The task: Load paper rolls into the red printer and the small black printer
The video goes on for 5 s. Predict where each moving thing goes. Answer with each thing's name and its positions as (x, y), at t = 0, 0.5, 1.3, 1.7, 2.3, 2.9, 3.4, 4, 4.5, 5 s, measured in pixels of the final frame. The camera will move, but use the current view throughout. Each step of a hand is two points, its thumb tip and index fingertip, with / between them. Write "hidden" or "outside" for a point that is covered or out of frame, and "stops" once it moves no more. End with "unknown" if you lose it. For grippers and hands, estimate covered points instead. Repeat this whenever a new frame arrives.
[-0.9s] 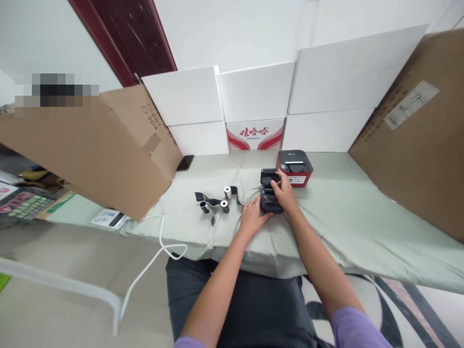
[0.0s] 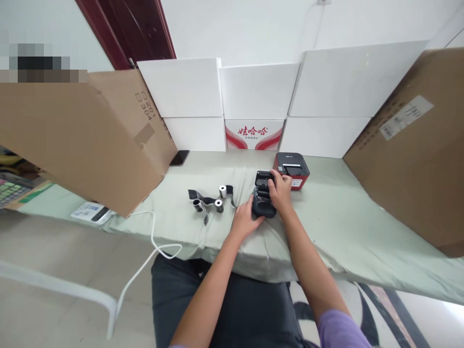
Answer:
small black printer: (264, 199) (263, 201) (264, 202) (265, 203) (267, 200) (291, 206) (301, 201) stops
red printer with black top: (292, 170) (292, 170) (292, 170) (292, 170) (292, 170) (292, 170) (292, 170) (292, 170) (291, 169) (267, 176)
left hand: (263, 217)/(254, 194) (263, 218)/(255, 195) (263, 218)/(254, 195) (263, 218)/(255, 195) (257, 218)/(256, 196) (265, 220)/(258, 198) (262, 219)/(258, 200) (262, 218)/(260, 202) (283, 164)/(279, 160) (252, 176)/(253, 163)
right hand: (270, 181)/(271, 171) (267, 183)/(265, 176) (265, 195)/(266, 183) (272, 193)/(274, 186) (257, 210)/(279, 195) (279, 215)/(302, 200) (291, 211)/(315, 197) (300, 201)/(327, 187) (304, 160)/(297, 163) (276, 163)/(268, 166)

